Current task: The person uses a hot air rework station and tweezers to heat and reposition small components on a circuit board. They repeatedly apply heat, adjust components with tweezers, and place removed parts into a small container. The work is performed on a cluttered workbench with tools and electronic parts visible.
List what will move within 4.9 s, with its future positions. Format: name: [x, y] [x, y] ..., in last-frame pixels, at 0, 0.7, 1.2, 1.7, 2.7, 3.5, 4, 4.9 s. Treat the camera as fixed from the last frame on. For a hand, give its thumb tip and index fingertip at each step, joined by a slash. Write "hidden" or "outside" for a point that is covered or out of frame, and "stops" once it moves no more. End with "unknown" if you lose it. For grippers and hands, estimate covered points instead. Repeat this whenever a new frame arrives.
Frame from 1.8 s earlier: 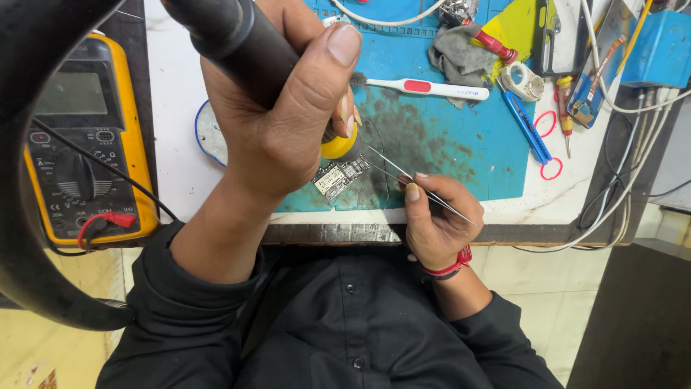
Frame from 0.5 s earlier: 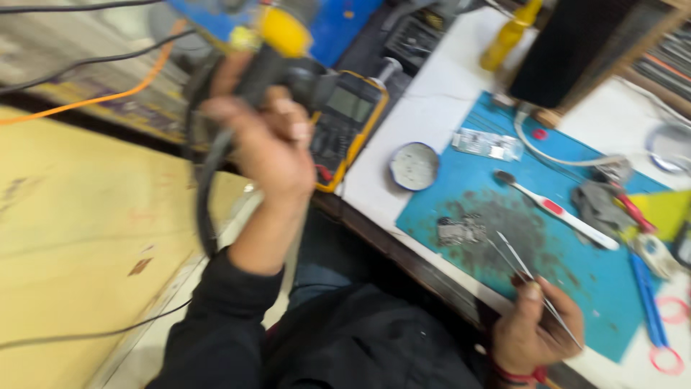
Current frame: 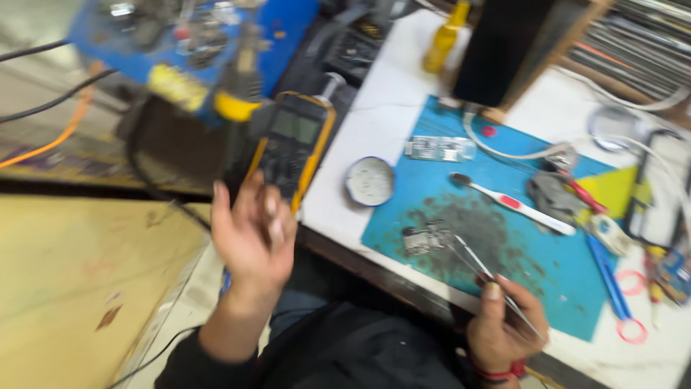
metal tweezers: [496, 285] [448, 302] [255, 287] [238, 283] [394, 234] [396, 245] stops
soldering iron with dark handle: hidden hidden hidden hidden [479, 289] [481, 313] stops
left hand: [218, 189]/[263, 185] [428, 293]/[451, 277] [297, 279]/[275, 263] [239, 294]/[223, 274] [418, 237]/[409, 228] [421, 244]/[413, 236] stops
right hand: [495, 285]/[501, 279] [439, 301]/[465, 305] [383, 161]/[405, 120] unknown

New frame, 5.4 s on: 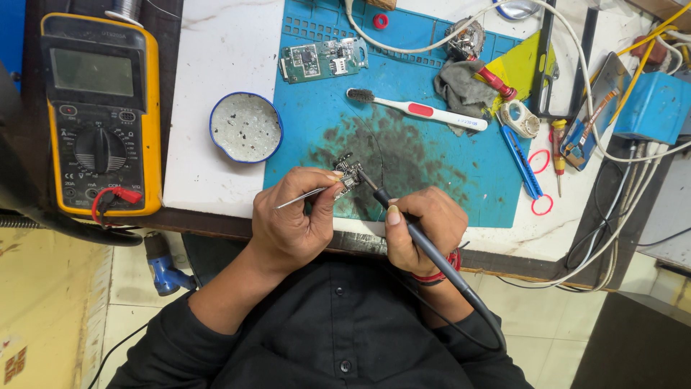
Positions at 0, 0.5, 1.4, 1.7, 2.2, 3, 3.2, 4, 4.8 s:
metal tweezers: [311, 193] [311, 194] [310, 193] [311, 193] [311, 193] [311, 192] [300, 186] [301, 179] [302, 179]
left hand: [339, 183]/[328, 178] [339, 184]/[327, 179] [339, 184]/[327, 179] [339, 184]/[327, 179] [339, 184]/[328, 179] [339, 184]/[328, 179] [333, 179]/[320, 170] [334, 172]/[322, 164] [336, 173]/[323, 165]

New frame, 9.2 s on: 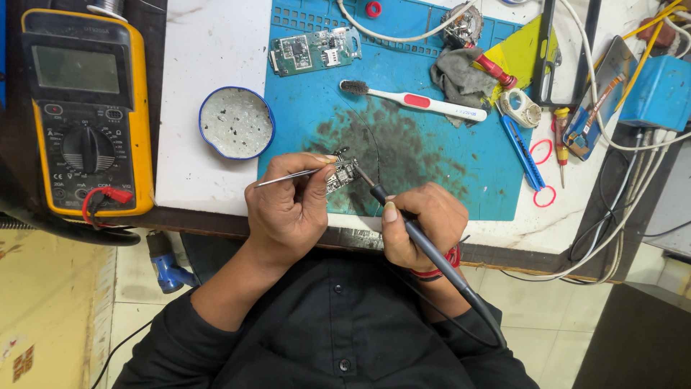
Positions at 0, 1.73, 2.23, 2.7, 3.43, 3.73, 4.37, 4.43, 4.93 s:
metal tweezers: [297, 175] [259, 243] [301, 257] [291, 229] [470, 192] [416, 203] [384, 199] [381, 199] [373, 196]
small blue-rimmed bowl: [236, 123] [236, 123] [236, 123] [236, 123] [236, 123] [236, 123] [305, 169] stops
left hand: [330, 167]/[318, 160] [284, 243]/[274, 230] [321, 261]/[314, 249] [312, 239]/[307, 222] [277, 143]/[204, 82] [293, 145]/[221, 90] [334, 182]/[279, 137] [334, 185]/[280, 140] [339, 186]/[285, 144]
right hand: [388, 201]/[396, 204] outside unknown

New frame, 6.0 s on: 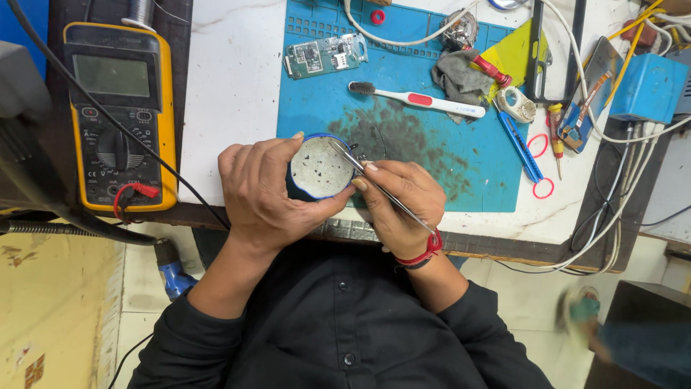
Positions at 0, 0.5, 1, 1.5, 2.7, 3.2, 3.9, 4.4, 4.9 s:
metal tweezers: [383, 189] [386, 192] [431, 193] [415, 194] [415, 196] [415, 191] [417, 193] stops
small blue-rimmed bowl: [322, 168] [322, 168] [272, 119] stops
small black circuit board: [358, 158] [358, 158] [358, 158] [344, 166] stops
left hand: [350, 184]/[298, 142] [351, 183]/[298, 140] [304, 142]/[240, 91] [348, 186]/[332, 178] stops
right hand: [356, 181]/[369, 166] [360, 184]/[372, 173] [404, 181]/[412, 175] [388, 184]/[398, 175] stops

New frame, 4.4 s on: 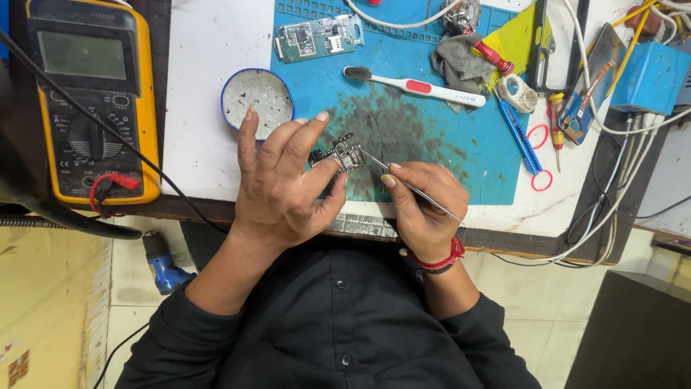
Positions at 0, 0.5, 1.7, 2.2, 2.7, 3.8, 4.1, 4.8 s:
hot air gun with yellow collar: hidden hidden outside [431, 139] [207, 195] [296, 173] [334, 106] [355, 120]
metal tweezers: [413, 187] [415, 188] [384, 253] [397, 180] [400, 209] [432, 189] [420, 185] [428, 194]
left hand: [343, 174]/[329, 168] [344, 175]/[330, 169] [67, 187]/[10, 182] [371, 326]/[365, 313] [125, 363]/[119, 269] [312, 136]/[272, 131] outside/[331, 12] [377, 25]/[378, 64]
right hand: [385, 177]/[396, 165] [386, 177]/[396, 165] [358, 237]/[360, 244] [339, 177]/[373, 171] [353, 199]/[377, 190] [415, 186]/[426, 165] [401, 185]/[409, 168] [400, 185]/[406, 174]

